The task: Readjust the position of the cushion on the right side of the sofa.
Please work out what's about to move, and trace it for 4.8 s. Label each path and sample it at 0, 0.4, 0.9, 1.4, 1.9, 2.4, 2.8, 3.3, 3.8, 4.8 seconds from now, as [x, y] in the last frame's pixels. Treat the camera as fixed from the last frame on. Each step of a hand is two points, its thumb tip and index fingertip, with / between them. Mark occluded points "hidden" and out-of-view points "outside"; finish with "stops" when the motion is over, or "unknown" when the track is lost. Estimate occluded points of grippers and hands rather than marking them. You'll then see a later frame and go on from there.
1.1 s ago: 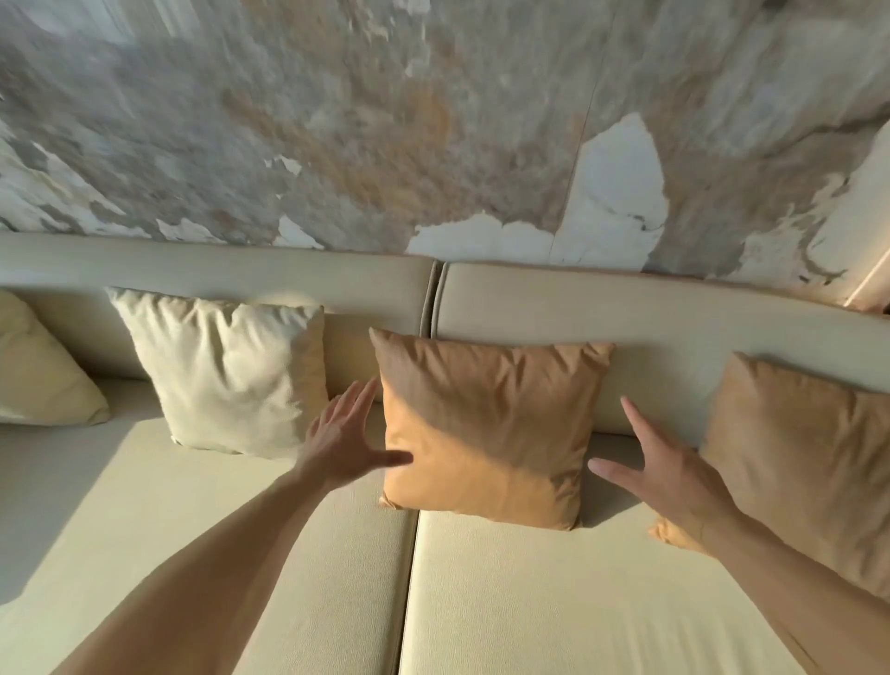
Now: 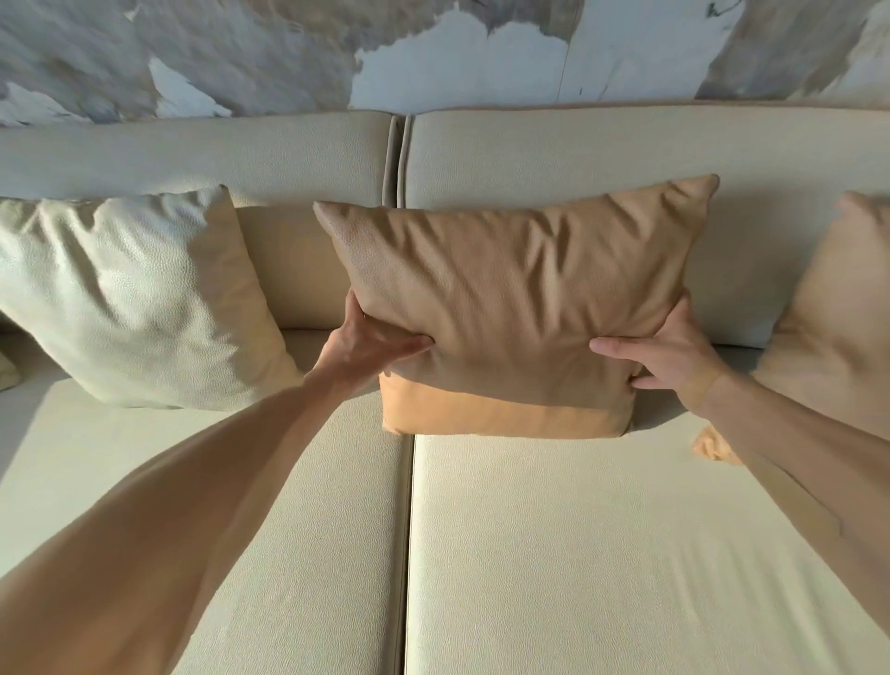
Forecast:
tan square cushion: [512, 313] [563, 306] [560, 312] [560, 312] [551, 320] stops
left hand: [442, 339]/[379, 292] [486, 335]/[418, 284] [485, 334]/[422, 288] [480, 339]/[398, 263] [462, 342]/[377, 257] [422, 367]/[321, 139] unknown
right hand: [595, 342]/[651, 286] [641, 348]/[696, 292] [637, 349]/[691, 295] [640, 352]/[709, 294] [651, 362]/[738, 290] [722, 412]/[816, 228] unknown

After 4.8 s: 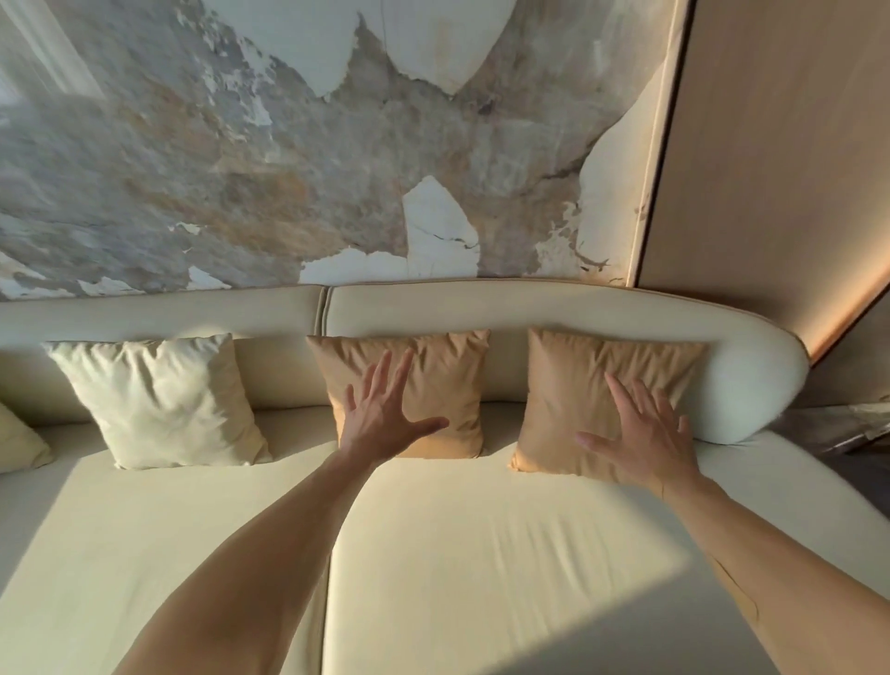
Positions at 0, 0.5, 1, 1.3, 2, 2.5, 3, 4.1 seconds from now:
wrinkled tan square cushion: [591, 397] [591, 397] [591, 397] [591, 397] [601, 397] [606, 397] [659, 389] [664, 404]
left hand: [454, 421]/[415, 349] [604, 450]/[547, 374] [592, 441]/[546, 378] [574, 440]/[537, 387] [581, 420]/[531, 382] [589, 420]/[546, 381] [635, 415]/[590, 375] [635, 431]/[597, 389]
right hand: [584, 432]/[620, 372] [787, 482]/[817, 419] [722, 452]/[749, 402] [665, 450]/[693, 408] [632, 433]/[663, 409] [640, 424]/[661, 403] [693, 415]/[720, 395] [698, 430]/[723, 415]

